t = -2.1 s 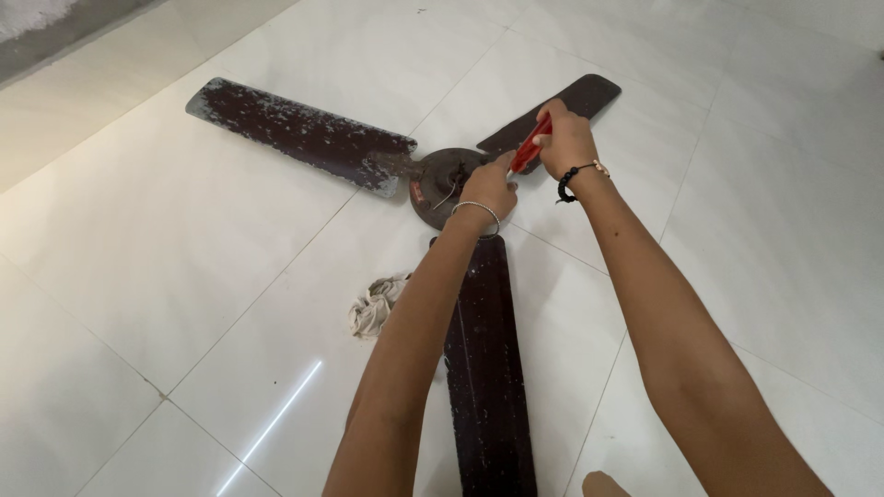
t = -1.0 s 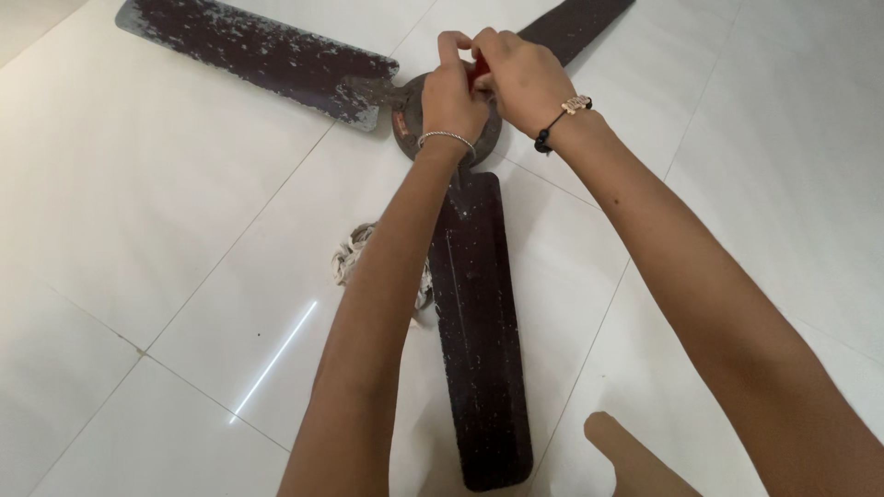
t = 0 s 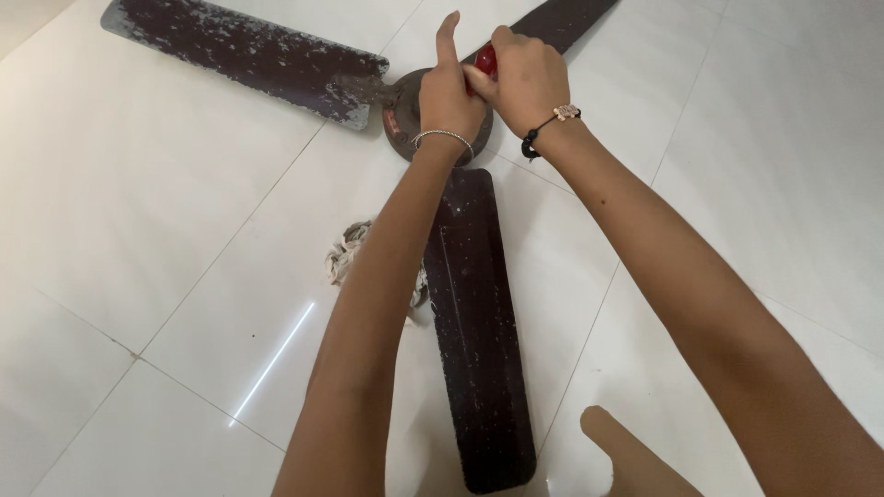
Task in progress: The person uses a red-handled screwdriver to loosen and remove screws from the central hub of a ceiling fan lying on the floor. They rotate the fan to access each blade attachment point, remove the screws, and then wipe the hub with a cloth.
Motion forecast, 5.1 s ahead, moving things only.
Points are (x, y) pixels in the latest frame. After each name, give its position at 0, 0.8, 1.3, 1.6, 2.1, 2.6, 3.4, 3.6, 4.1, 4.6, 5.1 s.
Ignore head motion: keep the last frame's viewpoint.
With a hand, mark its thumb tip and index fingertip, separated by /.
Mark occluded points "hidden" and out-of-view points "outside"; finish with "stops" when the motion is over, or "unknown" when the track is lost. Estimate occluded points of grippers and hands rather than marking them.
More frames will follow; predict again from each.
red-handled screwdriver: (482, 65) (463, 69) (495, 70) (486, 80) (475, 75) (465, 64) (478, 84) stops
left hand: (480, 88)/(447, 16) (473, 79)/(454, 19) (494, 93)/(486, 73) (498, 97)/(485, 83) (485, 81)/(477, 65) (472, 80)/(461, 36) (496, 99)/(477, 80) (492, 98)/(479, 79) stops
right hand: (464, 74)/(497, 60) (463, 83)/(468, 56) (483, 82)/(503, 60) (487, 85)/(492, 79) (473, 76)/(483, 64) (470, 80)/(475, 54) (478, 67)/(503, 66) stops

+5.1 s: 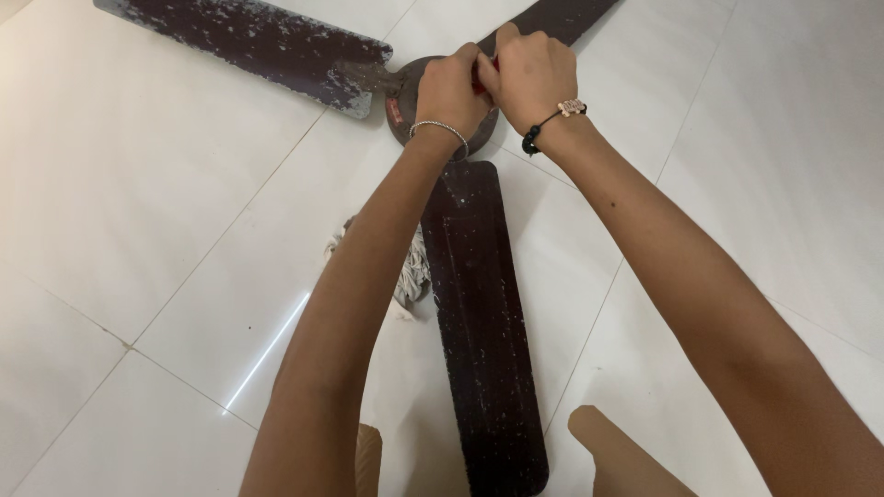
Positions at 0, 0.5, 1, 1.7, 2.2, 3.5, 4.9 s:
red-handled screwdriver: (482, 77) (480, 79) (481, 79) (490, 90) (500, 100) (485, 52) (471, 55)
left hand: (492, 93)/(484, 71) (491, 92)/(481, 72) (500, 95)/(487, 73) (506, 103)/(494, 83) (511, 112)/(502, 93) (486, 68)/(482, 41) (472, 85)/(463, 61)
right hand: (479, 56)/(504, 60) (476, 56)/(504, 58) (488, 56)/(516, 59) (493, 68)/(521, 76) (501, 84)/(528, 92) (478, 57)/(511, 31) (462, 67)/(481, 37)

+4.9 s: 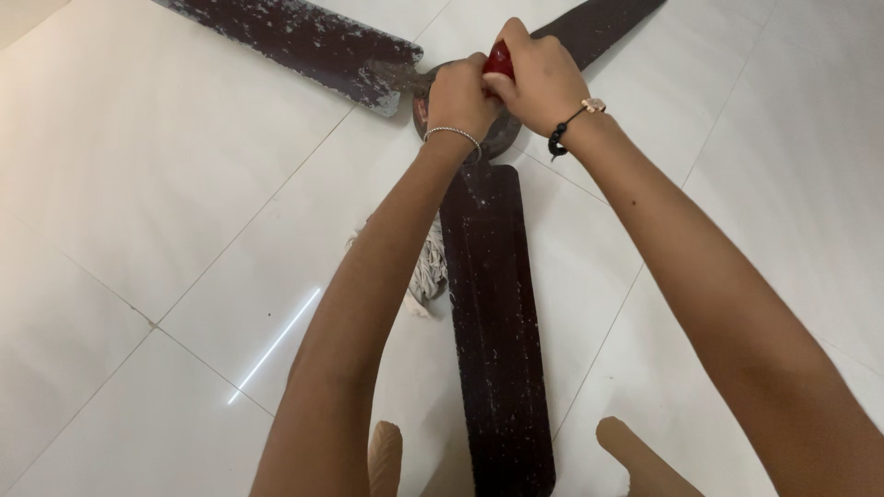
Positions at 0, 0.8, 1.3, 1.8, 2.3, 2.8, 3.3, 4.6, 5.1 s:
red-handled screwdriver: (496, 68) (489, 68) (490, 58) (490, 58) (492, 65) (489, 75) (482, 75) (498, 81) (531, 89)
left hand: (496, 96)/(488, 73) (499, 88)/(486, 54) (492, 80)/(485, 55) (494, 82)/(486, 50) (499, 80)/(489, 43) (498, 71)/(486, 56) (496, 81)/(487, 58) (510, 121)/(485, 71) (501, 269)/(499, 208)
right hand: (487, 78)/(507, 50) (482, 53)/(495, 43) (483, 62)/(505, 45) (492, 64)/(498, 48) (487, 56)/(496, 44) (487, 54)/(492, 51) (490, 59)/(496, 52) (496, 62)/(516, 46) (541, 58)/(557, 52)

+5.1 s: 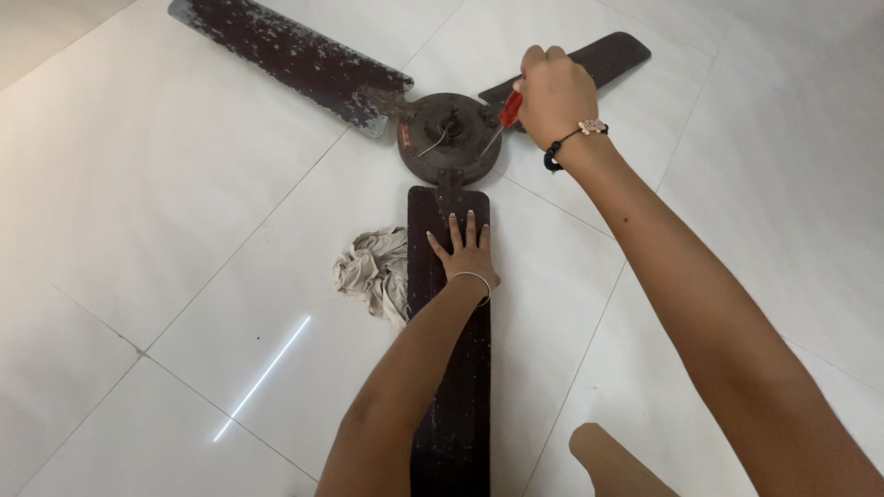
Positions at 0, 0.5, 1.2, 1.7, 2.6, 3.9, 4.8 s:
red-handled screwdriver: (508, 113) (540, 110) (525, 112) (522, 114) (526, 111) stops
left hand: (487, 282)/(483, 225) (395, 272)/(417, 218) (468, 151)/(466, 128) (513, 130)/(518, 110) (518, 125)/(522, 104) (524, 124)/(525, 106) (527, 125)/(528, 109)
right hand: (516, 86)/(530, 80) (556, 81)/(566, 77) (542, 88)/(543, 79) (536, 87)/(542, 80) (531, 85)/(547, 85) (531, 85)/(554, 86) (535, 86)/(557, 86)

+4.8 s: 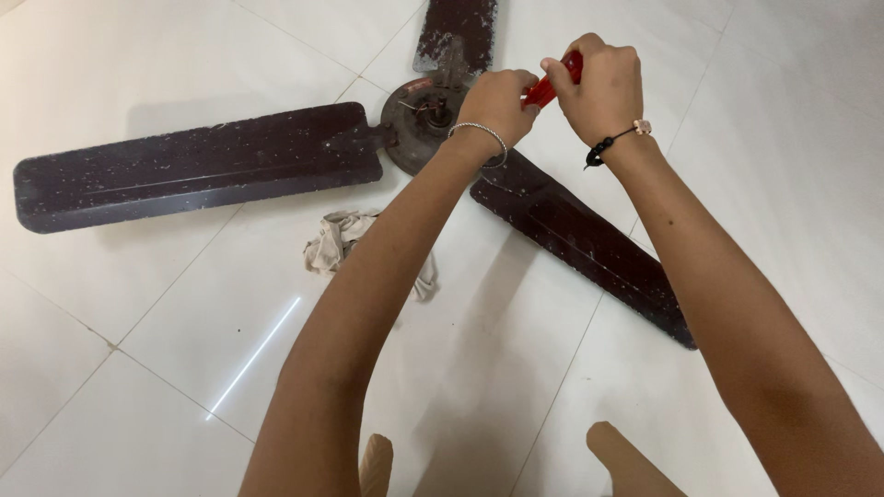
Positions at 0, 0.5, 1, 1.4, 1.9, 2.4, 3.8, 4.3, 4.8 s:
red-handled screwdriver: (540, 94) (540, 95) (534, 96) (504, 77) (502, 74) stops
left hand: (533, 107)/(535, 88) (534, 108)/(534, 89) (534, 114)/(529, 90) (513, 98)/(505, 73) (511, 83)/(506, 42) (511, 79)/(510, 45) (505, 77)/(496, 24) (509, 81)/(500, 35) (499, 80)/(484, 12)
right hand: (545, 63)/(569, 63) (546, 63)/(569, 66) (538, 68)/(564, 67) (503, 67)/(524, 57) (502, 62)/(517, 42) (503, 64)/(523, 42) (508, 67)/(513, 54) (508, 68)/(509, 49) (500, 76)/(522, 58)

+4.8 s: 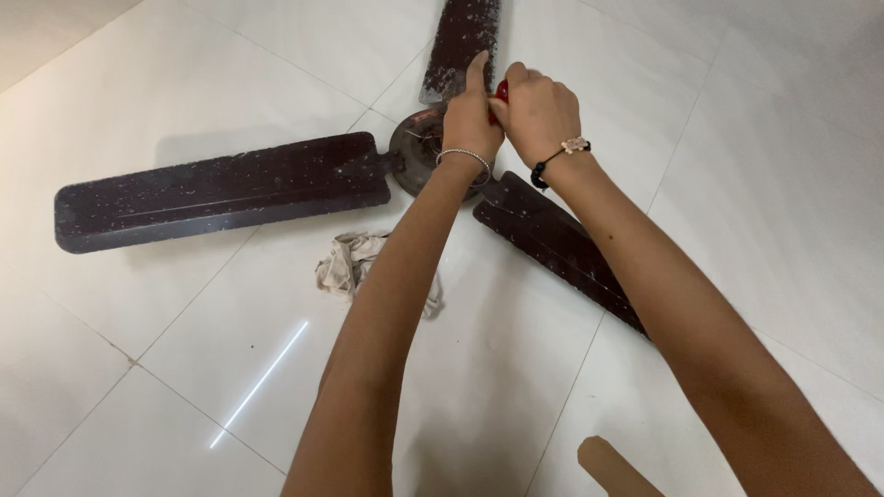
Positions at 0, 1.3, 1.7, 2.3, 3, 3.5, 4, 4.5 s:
red-handled screwdriver: (500, 99) (487, 100) (512, 104) (501, 104) (492, 108) (500, 117) (498, 106) (489, 102)
left hand: (495, 110)/(479, 50) (490, 124)/(475, 58) (509, 122)/(502, 73) (499, 118)/(491, 75) (495, 123)/(493, 101) (504, 126)/(500, 113) (501, 121)/(499, 100) (488, 120)/(490, 103)
right hand: (494, 106)/(514, 90) (482, 107)/(491, 91) (499, 101)/(527, 94) (488, 106)/(510, 92) (490, 109)/(495, 92) (496, 102)/(498, 79) (498, 98)/(510, 83) (482, 103)/(499, 87)

